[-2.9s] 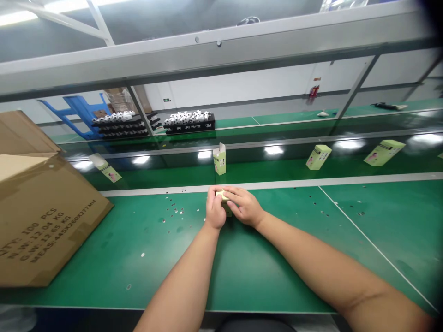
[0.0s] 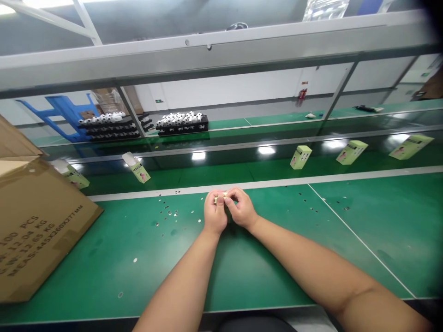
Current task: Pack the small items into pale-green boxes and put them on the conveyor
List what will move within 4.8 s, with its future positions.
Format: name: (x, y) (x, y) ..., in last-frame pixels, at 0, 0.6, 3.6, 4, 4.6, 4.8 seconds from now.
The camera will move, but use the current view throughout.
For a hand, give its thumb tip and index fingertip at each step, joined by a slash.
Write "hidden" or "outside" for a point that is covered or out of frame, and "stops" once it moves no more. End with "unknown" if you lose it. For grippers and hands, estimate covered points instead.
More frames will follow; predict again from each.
pale-green box: (223, 201) (224, 202) (340, 152) stops
pale-green box: (139, 171) (139, 171) (139, 171) (222, 156) (249, 210) (250, 208)
left hand: (220, 196)/(226, 198) (217, 196)/(211, 187) (185, 150)/(170, 145) (208, 162)/(205, 163) (228, 198)/(228, 193) (237, 209)/(236, 198)
right hand: (225, 199)/(227, 200) (229, 199)/(228, 189) (226, 211)/(223, 216) (231, 203)/(227, 200) (244, 195)/(230, 193) (245, 195)/(230, 198)

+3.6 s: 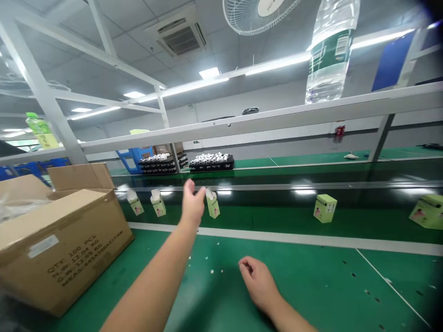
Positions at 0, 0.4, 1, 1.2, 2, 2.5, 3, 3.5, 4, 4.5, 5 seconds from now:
pale-green box: (213, 206) (229, 209) (251, 268) (253, 267) (250, 277) (245, 273) (240, 276) (254, 213) (284, 222) stops
pale-green box: (159, 206) (159, 206) (159, 206) (159, 206) (159, 206) (159, 206) (159, 206) (159, 206) (159, 206) (184, 214) (173, 252)
left hand: (207, 193)/(196, 187) (227, 205)/(226, 204) (243, 250)/(244, 242) (251, 266)/(252, 252) (241, 260)/(247, 260) (246, 257)/(248, 258) (245, 259)/(246, 253) (220, 246)/(220, 241) (221, 243)/(224, 242) (209, 240)/(206, 234) (213, 241)/(208, 228)
right hand: (241, 265)/(238, 271) (248, 256)/(244, 252) (261, 250)/(247, 243) (262, 250)/(246, 249) (259, 262)/(252, 260) (253, 261)/(251, 258) (253, 266)/(252, 262) (268, 213)/(273, 201) (227, 211)/(233, 198) (210, 220)/(218, 207) (219, 253)/(222, 231)

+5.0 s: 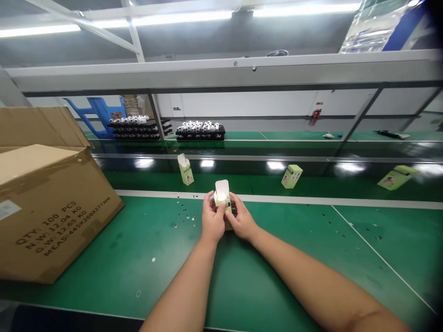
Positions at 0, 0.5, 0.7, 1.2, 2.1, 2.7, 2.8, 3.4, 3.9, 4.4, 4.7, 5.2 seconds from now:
pale-green box: (224, 205) (238, 209) (238, 209) (238, 211) (238, 207) (275, 168) (273, 165) (311, 176) stops
pale-green box: (186, 172) (186, 172) (186, 172) (186, 172) (186, 172) (186, 172) (186, 172) (220, 184) (228, 202) (242, 203) (240, 206) (236, 206)
left hand: (223, 202)/(215, 191) (224, 206)/(220, 199) (223, 207)/(224, 204) (227, 206)/(227, 204) (223, 207)/(219, 197) (231, 208)/(229, 203) (230, 207)/(229, 203) (223, 202)/(213, 195) (226, 203)/(217, 190) (225, 205)/(223, 198) (224, 206)/(229, 203) (231, 204)/(231, 201)
right hand: (227, 212)/(229, 193) (234, 207)/(233, 204) (235, 208)/(232, 205) (234, 208)/(230, 206) (232, 223)/(229, 207) (272, 174)/(278, 162) (266, 172)/(272, 159) (221, 194)/(226, 181) (231, 204)/(230, 191) (234, 206)/(235, 199) (236, 205)/(232, 205) (234, 204)/(231, 203)

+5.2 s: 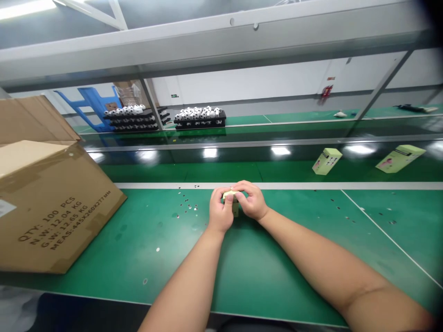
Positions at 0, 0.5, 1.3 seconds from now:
pale-green box: (232, 201) (225, 201) (241, 182)
left hand: (232, 194)/(232, 191) (228, 193)/(231, 192) (222, 191)/(211, 182)
right hand: (236, 193)/(232, 192) (233, 196)/(232, 195) (241, 187)/(239, 169)

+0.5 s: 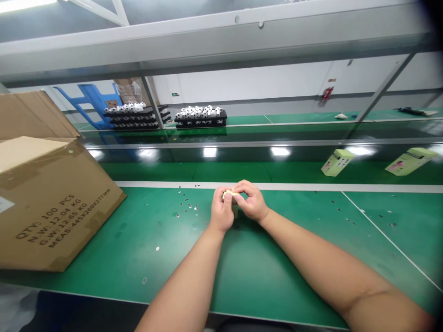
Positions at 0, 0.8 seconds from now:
pale-green box: (232, 202) (244, 183)
left hand: (229, 193)/(232, 192) (223, 191)/(212, 181)
right hand: (234, 196)/(233, 195) (242, 187)/(241, 169)

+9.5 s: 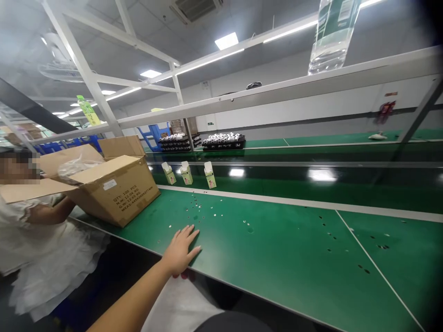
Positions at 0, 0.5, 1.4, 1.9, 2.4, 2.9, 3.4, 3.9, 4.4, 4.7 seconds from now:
pale-green box: (210, 177) (210, 177) (249, 181) (245, 184) (244, 185) (243, 185) (238, 183) (236, 184) (239, 185) (273, 173)
pale-green box: (187, 175) (187, 175) (187, 175) (187, 175) (187, 175) (187, 175) (187, 175) (187, 175) (187, 175) (234, 169)
left hand: (200, 247)/(200, 231) (208, 197)/(205, 192) (251, 190)/(251, 185) (244, 186)/(252, 190) (248, 192)/(252, 188) (251, 192)/(251, 185) (246, 196)/(250, 194) (246, 192)/(248, 194) (245, 191)/(246, 187) (239, 170)/(231, 167)

